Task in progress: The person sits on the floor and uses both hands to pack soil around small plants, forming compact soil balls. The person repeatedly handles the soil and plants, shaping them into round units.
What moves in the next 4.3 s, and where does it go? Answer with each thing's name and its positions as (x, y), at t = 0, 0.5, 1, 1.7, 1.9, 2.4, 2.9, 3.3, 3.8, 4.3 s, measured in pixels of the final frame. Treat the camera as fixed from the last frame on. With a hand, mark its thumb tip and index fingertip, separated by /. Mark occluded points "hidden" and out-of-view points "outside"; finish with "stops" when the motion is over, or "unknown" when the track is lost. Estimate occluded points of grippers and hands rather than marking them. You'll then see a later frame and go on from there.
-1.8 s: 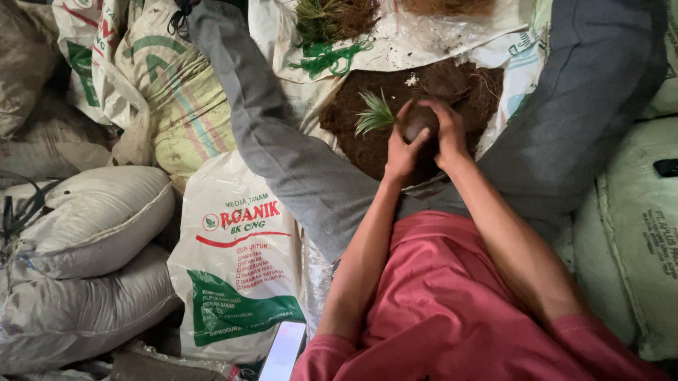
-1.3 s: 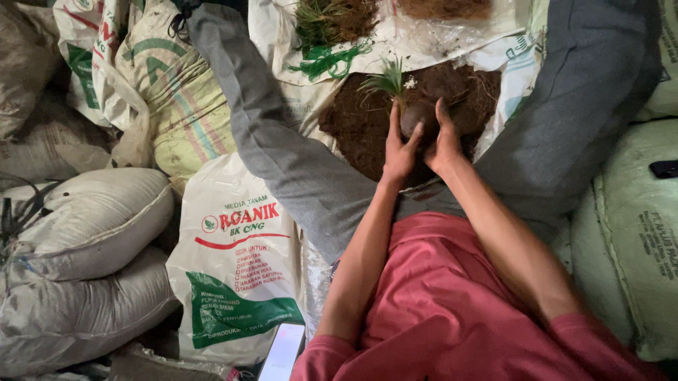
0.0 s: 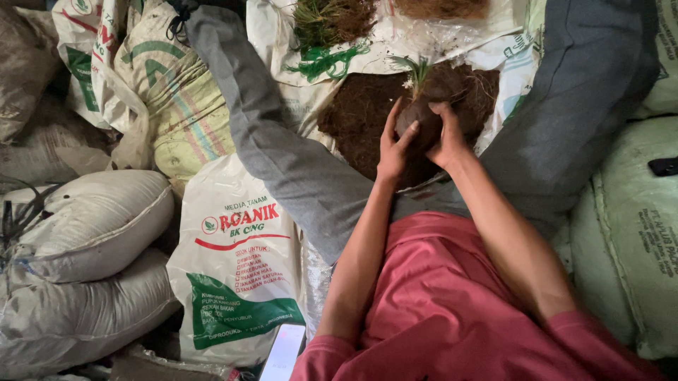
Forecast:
left hand: (416, 126)/(403, 101) (411, 124)/(407, 101) (416, 126)/(404, 103) (397, 119)/(396, 101) (411, 123)/(393, 100) (416, 125)/(393, 98) (408, 122)/(394, 99) stops

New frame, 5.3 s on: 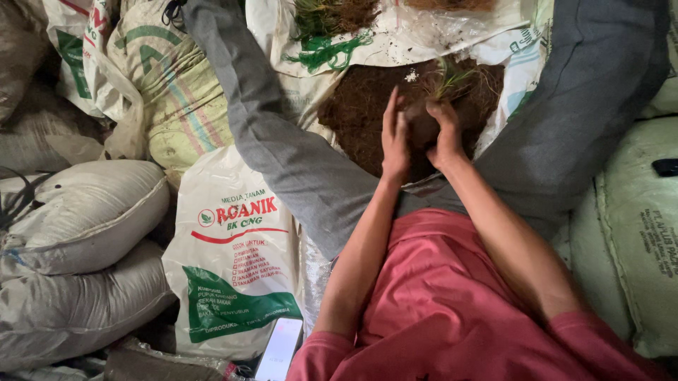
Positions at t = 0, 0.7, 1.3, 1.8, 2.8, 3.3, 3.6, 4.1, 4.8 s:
soil ball with small green plant: (422, 123) (420, 127) (420, 128) (420, 123) (401, 122) (401, 124) (403, 123) (409, 124) (415, 126)
left hand: (403, 116)/(397, 95) (407, 116)/(410, 107) (414, 116)/(399, 103) (421, 121)/(405, 100) (378, 112)/(388, 101) (376, 111)/(400, 106) (374, 113)/(395, 104) (388, 111)/(410, 106) (396, 114)/(409, 110)
right hand: (434, 109)/(428, 101) (433, 109)/(423, 109) (430, 108)/(422, 109) (434, 107)/(427, 107) (409, 127)/(407, 106) (407, 120)/(406, 104) (399, 147)/(404, 100) (392, 134)/(402, 110) (400, 130)/(407, 111)

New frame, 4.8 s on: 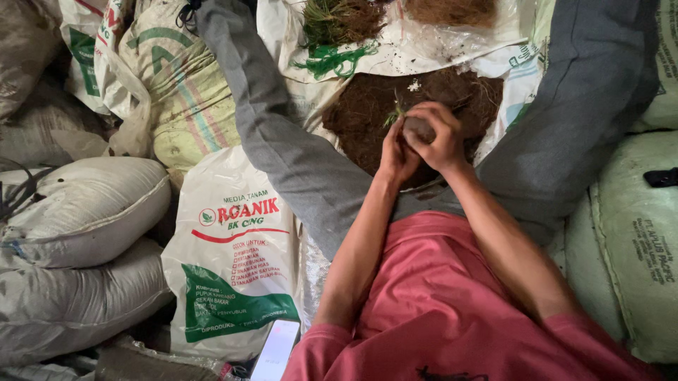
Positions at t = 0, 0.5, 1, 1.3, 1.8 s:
left hand: (399, 116)/(411, 113) (399, 116)/(412, 114) (400, 118)/(412, 115) (404, 119)/(404, 113) (413, 119)/(404, 109)
right hand: (404, 130)/(411, 113) (408, 123)/(413, 113) (414, 114)/(417, 111) (418, 117)/(419, 104) (425, 116)/(418, 108)

